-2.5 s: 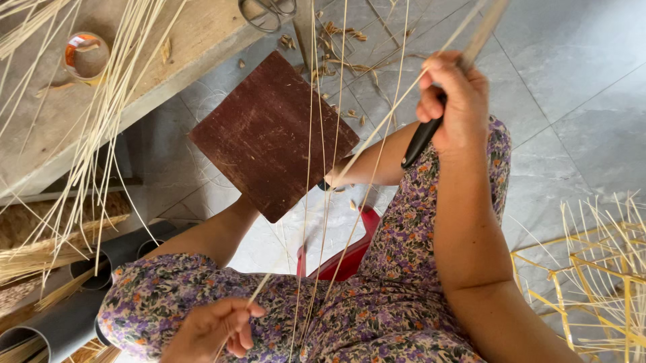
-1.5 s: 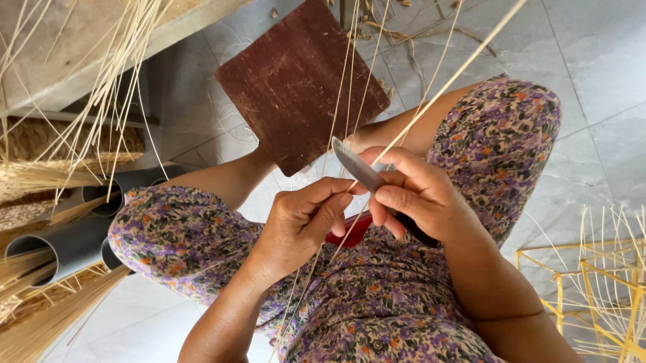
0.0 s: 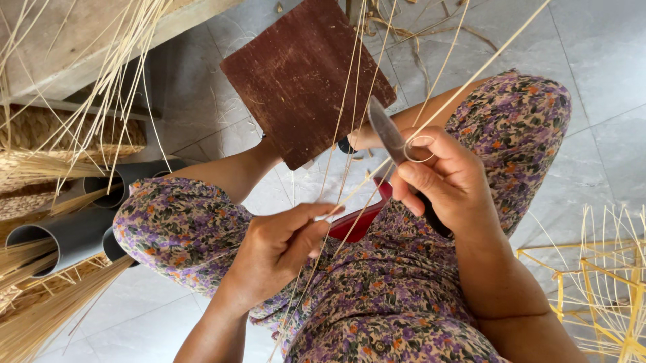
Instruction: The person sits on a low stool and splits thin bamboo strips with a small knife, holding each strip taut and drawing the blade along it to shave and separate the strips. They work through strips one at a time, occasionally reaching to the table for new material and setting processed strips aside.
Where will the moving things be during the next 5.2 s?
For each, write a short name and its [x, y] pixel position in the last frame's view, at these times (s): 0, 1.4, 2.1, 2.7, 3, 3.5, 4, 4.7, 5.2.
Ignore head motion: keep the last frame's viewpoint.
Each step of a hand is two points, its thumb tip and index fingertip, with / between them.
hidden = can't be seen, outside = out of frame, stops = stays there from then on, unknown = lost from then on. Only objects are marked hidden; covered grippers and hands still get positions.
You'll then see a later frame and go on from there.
small knife with black handle: [407, 167] [396, 170] [548, 101] [396, 155] [451, 120] [508, 92] [448, 116] [437, 112] [421, 107]
thin bamboo strip: [424, 125] [409, 89] [358, 88] [408, 98] [418, 111] [392, 136] [386, 141] [365, 140] [362, 134]
left hand: [325, 222]/[338, 207] [331, 192]/[335, 172] [300, 197]/[311, 186] [314, 215]/[329, 209] [284, 233]/[298, 228] [256, 248]/[271, 244] [343, 189]/[358, 187] [332, 184]/[346, 187] [359, 138]/[375, 142]
right hand: [406, 165]/[399, 147] [392, 168]/[401, 103] [564, 80]/[591, 46] [392, 148]/[381, 109] [447, 109]/[446, 74] [505, 76]/[507, 42] [443, 106]/[442, 59] [445, 101]/[439, 38] [420, 105]/[437, 49]

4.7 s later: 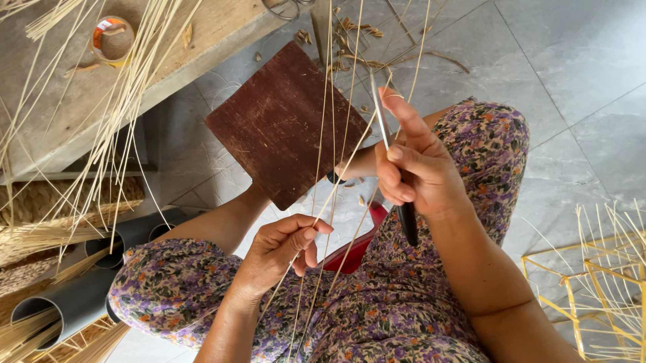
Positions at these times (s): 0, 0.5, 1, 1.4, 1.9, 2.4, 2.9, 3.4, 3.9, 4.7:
small knife with black handle: [393, 159] [380, 154] [399, 139] [405, 174] [366, 184] [400, 168] [379, 174] [363, 183] [354, 193] [415, 143]
thin bamboo strip: [335, 188] [331, 183] [352, 174] [350, 171] [361, 149] [348, 164] [348, 161] [350, 169] [350, 167] [367, 172]
left hand: [313, 230]/[327, 230] [329, 187]/[345, 188] [350, 185]/[358, 180] [342, 190]/[354, 183] [320, 221]/[329, 214] [322, 216]/[329, 210] [311, 234]/[321, 229] [318, 233]/[327, 228] [324, 225]/[333, 221] [301, 264]/[311, 260]
right hand: [396, 151]/[384, 95] [378, 153]/[386, 102] [401, 137]/[411, 100] [404, 172]/[397, 121] [363, 182]/[354, 147] [396, 159]/[391, 120] [371, 165]/[358, 144] [357, 181]/[344, 164] [347, 192]/[335, 167] [406, 134]/[398, 112]

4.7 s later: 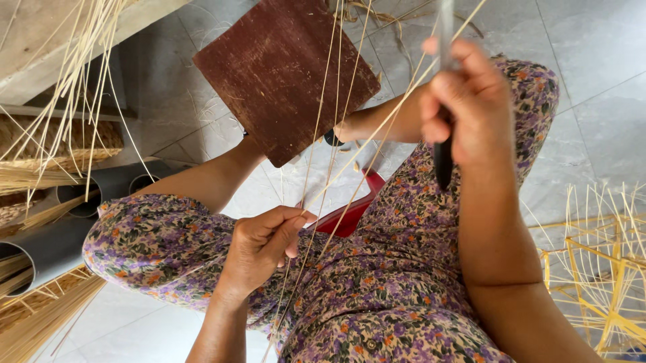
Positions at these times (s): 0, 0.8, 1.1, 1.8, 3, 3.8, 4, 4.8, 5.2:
small knife with black handle: [444, 91] [389, 135] [400, 125] [400, 132] [411, 99] [354, 162] [381, 136] [364, 160] [363, 163]
thin bamboo strip: [384, 123] [341, 102] [371, 124] [372, 126] [365, 126] [352, 122] [356, 130] [359, 123] [362, 119]
left hand: [301, 220]/[312, 217] [311, 174]/[322, 165] [311, 197]/[326, 189] [314, 201]/[322, 197] [313, 224]/[324, 218] [321, 198]/[334, 194] [310, 210]/[325, 204] [307, 198]/[314, 176] [333, 181]/[320, 168]
right hand: [437, 79]/[429, 53] [377, 135]/[368, 106] [389, 117]/[377, 99] [397, 128]/[378, 97] [402, 83]/[394, 44] [347, 161]/[330, 141] [369, 128]/[353, 111] [355, 156]/[342, 143] [355, 158]/[339, 145]

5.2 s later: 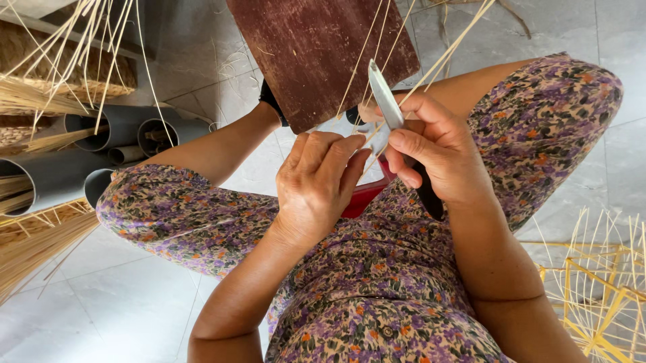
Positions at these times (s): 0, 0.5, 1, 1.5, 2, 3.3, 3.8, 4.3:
small knife with black handle: [403, 138] [402, 137] [418, 126] [437, 97] [359, 172] [429, 132] [480, 99] [457, 137]
thin bamboo strip: [414, 89] [418, 86] [412, 96] [386, 112] [388, 103] [381, 96] [402, 105] [390, 93]
left hand: [367, 152]/[359, 134] [368, 143]/[370, 122] [317, 171]/[311, 168] [304, 201]/[316, 190] [325, 182]/[333, 174] [316, 182]/[324, 175] [317, 186]/[326, 181] [329, 172]/[341, 162]
right hand: [396, 131]/[380, 115] [394, 130]/[379, 115] [412, 117]/[399, 100] [432, 77]/[422, 50] [353, 167]/[341, 155] [422, 126]/[441, 65] [485, 77]/[515, 34] [452, 126]/[450, 99]

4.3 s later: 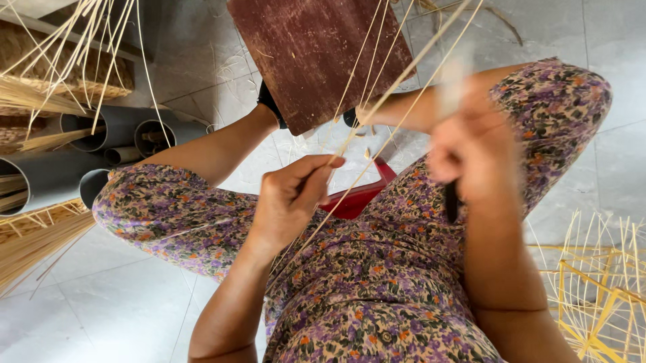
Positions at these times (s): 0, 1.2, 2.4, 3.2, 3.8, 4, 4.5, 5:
small knife with black handle: [453, 136] [525, 99] [382, 250] [362, 315] [438, 245] [456, 231] outside [379, 299]
thin bamboo strip: [389, 93] [427, 111] [383, 110] [398, 78] [384, 85] [386, 85] [380, 78] [408, 134]
left hand: [328, 170]/[340, 160] [269, 207]/[272, 199] [270, 220]/[276, 212] [286, 223]/[293, 214] [279, 232]/[287, 223] [276, 233]/[284, 224] [280, 222]/[287, 212] [287, 251]/[302, 219]
right hand: [448, 126]/[446, 100] [550, 60]/[548, 50] [401, 174]/[419, 91] [345, 224]/[333, 189] [406, 159]/[471, 73] [414, 137]/[466, 50] [343, 278]/[305, 264] [397, 180]/[374, 141]

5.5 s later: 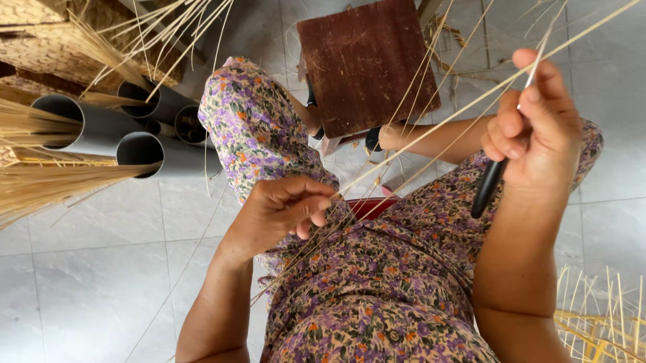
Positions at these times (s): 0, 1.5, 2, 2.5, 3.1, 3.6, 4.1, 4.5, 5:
small knife with black handle: [517, 116] [395, 209] [428, 163] [355, 72] [364, 69] stops
thin bamboo strip: [474, 102] [374, 172] [395, 222] [376, 156] [376, 97] [364, 105] [384, 137] [374, 138] [368, 117]
metal scissors: outside outside outside outside outside outside [446, 91] [439, 97] [430, 36]
left hand: [324, 200]/[333, 195] [281, 133]/[280, 109] [339, 119]/[349, 101] [324, 44]/[342, 48] [334, 58]/[349, 48] [342, 48]/[349, 31] [370, 59]/[375, 51] [360, 61]/[365, 53] [343, 57]/[349, 39]
right hand: [534, 90]/[527, 70] [381, 211]/[363, 204] [422, 151]/[392, 115] [341, 46]/[342, 22] outside outside [439, 99]/[432, 32] [431, 108]/[424, 54] [420, 33]/[425, 17]

